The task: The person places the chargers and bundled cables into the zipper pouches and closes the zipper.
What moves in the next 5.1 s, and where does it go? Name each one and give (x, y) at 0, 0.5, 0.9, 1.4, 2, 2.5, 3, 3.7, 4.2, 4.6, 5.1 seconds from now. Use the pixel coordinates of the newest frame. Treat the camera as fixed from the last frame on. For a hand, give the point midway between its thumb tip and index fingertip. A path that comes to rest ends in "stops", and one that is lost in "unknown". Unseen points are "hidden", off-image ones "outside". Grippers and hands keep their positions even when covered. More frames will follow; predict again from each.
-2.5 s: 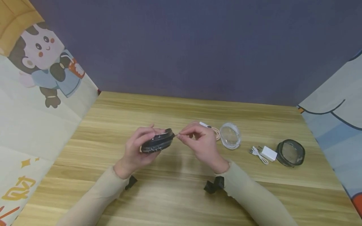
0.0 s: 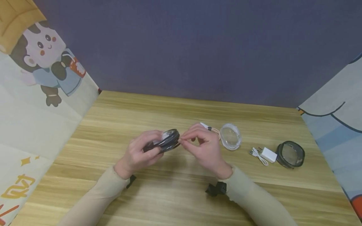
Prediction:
black zipper pouch with clear lid: (163, 141) (163, 141) (166, 140) (167, 139) (166, 141) (164, 143) (163, 144) (163, 144) (163, 144) (162, 143) (154, 134)
left hand: (163, 150) (161, 149) (164, 145) (173, 145) (171, 147) (167, 149) (163, 152) (164, 150) (165, 150) (165, 150) (159, 141)
right hand: (182, 142) (187, 136) (185, 136) (180, 138) (182, 138) (184, 137) (181, 137) (182, 137) (182, 138) (190, 136) (207, 137)

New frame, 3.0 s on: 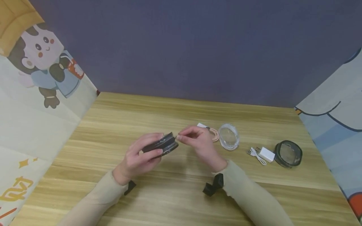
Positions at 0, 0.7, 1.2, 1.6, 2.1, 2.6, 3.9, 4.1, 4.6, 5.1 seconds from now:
black zipper pouch with clear lid: (161, 144) (161, 144) (161, 144) (160, 143) (153, 135) (149, 134) (145, 134) (144, 135) stops
left hand: (161, 152) (162, 151) (163, 151) (163, 151) (157, 141) (154, 139) (147, 126) (146, 127) (146, 128) (149, 120)
right hand: (179, 138) (181, 137) (180, 138) (189, 136) (206, 137) (220, 136) (226, 136) (228, 135) (233, 134) (234, 131)

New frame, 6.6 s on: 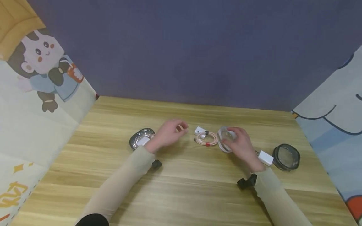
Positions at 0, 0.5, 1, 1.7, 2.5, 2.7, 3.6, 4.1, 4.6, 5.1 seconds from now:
coiled pink cable: (206, 139) (206, 139) (207, 140) (208, 139) (213, 136) (215, 135) (222, 141) (223, 144) stops
left hand: (189, 130) (206, 131) (207, 135) (206, 134) (211, 132) (212, 133) (219, 137) (222, 142) (222, 145) (220, 145)

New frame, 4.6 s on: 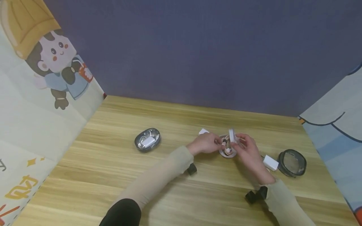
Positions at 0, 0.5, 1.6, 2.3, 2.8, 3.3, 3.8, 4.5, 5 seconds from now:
white charger plug: (204, 132) (204, 132) (206, 133) (207, 133) (214, 134) (224, 139) (227, 142) stops
left hand: (226, 148) (224, 147) (210, 136) (212, 135) (219, 136) (228, 141) (232, 143) (222, 133) (221, 133)

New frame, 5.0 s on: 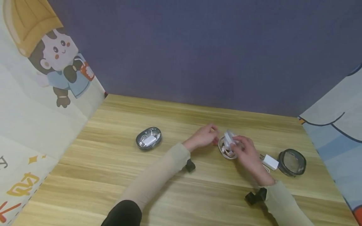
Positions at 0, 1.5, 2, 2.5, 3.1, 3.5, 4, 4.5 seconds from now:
white zipper pouch with clear lid: (228, 146) (228, 147) (231, 147) (230, 147) (232, 146) (236, 144) (235, 139) (236, 138)
coiled pink cable: (227, 149) (227, 149) (230, 149) (229, 150) (231, 148) (234, 146) (234, 141) (235, 139)
white charger plug: (227, 143) (227, 143) (230, 144) (230, 145) (233, 143) (236, 141) (236, 136) (237, 137)
left hand: (222, 132) (221, 131) (222, 131) (224, 130) (222, 132) (220, 137) (226, 154) (233, 154)
right hand: (235, 142) (233, 142) (236, 142) (235, 142) (235, 142) (239, 138) (239, 134) (242, 134)

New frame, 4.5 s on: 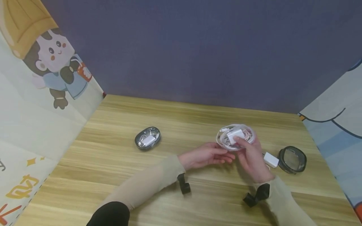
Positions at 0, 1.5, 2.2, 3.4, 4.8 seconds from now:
white zipper pouch with clear lid: (235, 137) (224, 147) (220, 152) (219, 152) (220, 149)
left hand: (232, 152) (212, 144) (212, 145) (207, 147) (206, 144)
right hand: (242, 132) (225, 148) (225, 158) (225, 159) (224, 153)

